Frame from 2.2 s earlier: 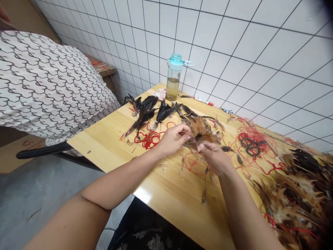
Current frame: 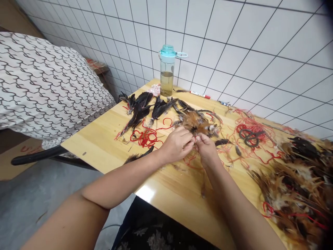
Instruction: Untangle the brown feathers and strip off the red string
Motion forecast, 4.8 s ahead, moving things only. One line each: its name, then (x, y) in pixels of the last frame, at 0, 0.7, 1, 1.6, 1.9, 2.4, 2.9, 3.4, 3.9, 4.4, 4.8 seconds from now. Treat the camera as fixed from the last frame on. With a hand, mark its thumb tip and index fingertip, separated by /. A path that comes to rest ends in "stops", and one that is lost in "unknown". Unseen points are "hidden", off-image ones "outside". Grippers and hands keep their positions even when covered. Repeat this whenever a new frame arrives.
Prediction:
bunch of brown feathers: (195, 126) (197, 132) (185, 147) (192, 130) (185, 137) (195, 125) (196, 123) (197, 127) stops
left hand: (193, 141)/(192, 146) (190, 143)/(189, 145) (184, 146)/(186, 147) (184, 137)/(187, 136) (186, 146)/(184, 143) (190, 140)/(190, 141) (190, 135)/(188, 136) (189, 136)/(191, 134) (188, 139)/(191, 140) (189, 138)/(190, 139) (187, 136)/(189, 135)
right hand: (193, 135)/(197, 143) (193, 145)/(188, 147) (186, 153)/(191, 161) (189, 143)/(190, 145) (182, 149)/(187, 155) (193, 137)/(197, 143) (191, 138)/(191, 136) (189, 141)/(192, 144) (187, 142)/(190, 143) (186, 143)/(190, 144) (188, 139)/(190, 140)

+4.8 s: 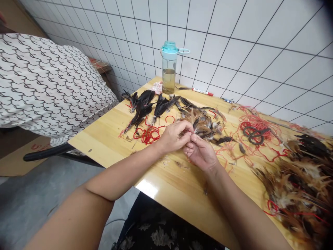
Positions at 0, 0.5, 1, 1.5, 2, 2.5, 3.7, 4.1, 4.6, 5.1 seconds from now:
left hand: (189, 133)/(192, 132) (191, 134)/(193, 133) (189, 132)/(195, 130) (192, 133)/(195, 134) (194, 136)/(193, 134) (191, 137)/(191, 136) (188, 131)/(186, 129) (190, 136)/(189, 134) (192, 138)/(190, 137) (188, 136)/(187, 136)
right hand: (190, 136)/(193, 137) (191, 136)/(195, 137) (189, 139)/(193, 140) (190, 138)/(194, 140) (189, 140)/(194, 140) (185, 141)/(190, 142) (190, 136)/(191, 137) (195, 136)/(193, 133) (196, 137)/(192, 138) (201, 139)/(196, 140)

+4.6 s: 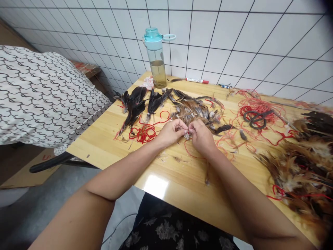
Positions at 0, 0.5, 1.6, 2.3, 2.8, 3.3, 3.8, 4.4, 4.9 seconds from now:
left hand: (188, 131)/(186, 130) (184, 130)/(183, 129) (183, 126)/(181, 126) (183, 123)/(179, 123) (185, 126)/(181, 126) (180, 122)/(179, 124) (186, 126)/(182, 126) (185, 123)/(180, 124) (182, 122)/(179, 123)
right hand: (192, 130)/(189, 131) (198, 131)/(193, 133) (194, 131)/(192, 135) (195, 129)/(191, 120) (191, 132)/(190, 137) (195, 130)/(197, 136) (193, 134)/(187, 134) (189, 136)/(194, 136) (188, 136)/(194, 136)

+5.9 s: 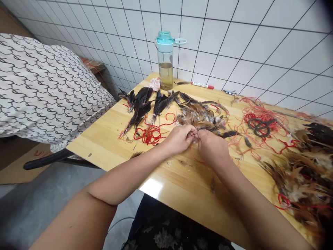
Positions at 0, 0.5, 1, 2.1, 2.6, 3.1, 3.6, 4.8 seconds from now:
bunch of brown feathers: (199, 127) (201, 126) (201, 125) (201, 125) (200, 124) (202, 124) (202, 122) (198, 116)
left hand: (193, 138)/(196, 138) (197, 135)/(196, 135) (198, 134)/(196, 132) (195, 135)/(196, 132) (193, 132)/(195, 130) (197, 133)/(197, 133) (196, 133)/(195, 131) (198, 125)/(192, 128)
right hand: (199, 138)/(197, 138) (201, 132)/(199, 134) (197, 133)/(196, 133) (197, 134)/(196, 136) (197, 132)/(196, 133) (197, 133)/(194, 132) (199, 132)/(197, 133) (199, 129)/(199, 124)

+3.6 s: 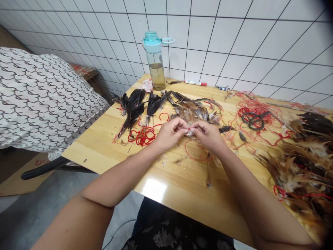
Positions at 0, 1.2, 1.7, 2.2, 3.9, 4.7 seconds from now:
bunch of brown feathers: (193, 119) (188, 114) (193, 119) (192, 119) (213, 114) outside
left hand: (188, 131)/(187, 129) (187, 123)/(183, 126) (192, 129)/(186, 130) (187, 126)/(181, 126) (184, 130)/(183, 132) (185, 127)/(181, 127)
right hand: (192, 129)/(190, 131) (190, 127)/(190, 122) (191, 125)/(194, 125) (185, 135)/(184, 126) (217, 110)/(223, 120) outside

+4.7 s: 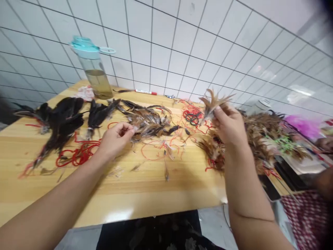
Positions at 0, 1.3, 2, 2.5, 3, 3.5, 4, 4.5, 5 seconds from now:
small pale brown feather: (139, 130) (169, 138) (165, 145) (165, 144) (187, 132) (179, 134) (173, 141) (171, 140) (167, 132)
left hand: (138, 131)/(134, 131) (170, 138)/(165, 141) (165, 143)/(164, 143) (161, 139)/(161, 138) (166, 134)/(167, 134) (165, 130)/(167, 131) (169, 136)/(171, 136) (168, 136)/(170, 136) (158, 125)/(160, 124)
right hand: (215, 106)/(214, 111) (168, 139)/(164, 136) (166, 147)/(161, 146) (165, 145)/(163, 151) (186, 130)/(181, 132) (178, 134)/(175, 140) (173, 141)/(170, 147) (173, 139)/(169, 146) (171, 140)/(172, 145)

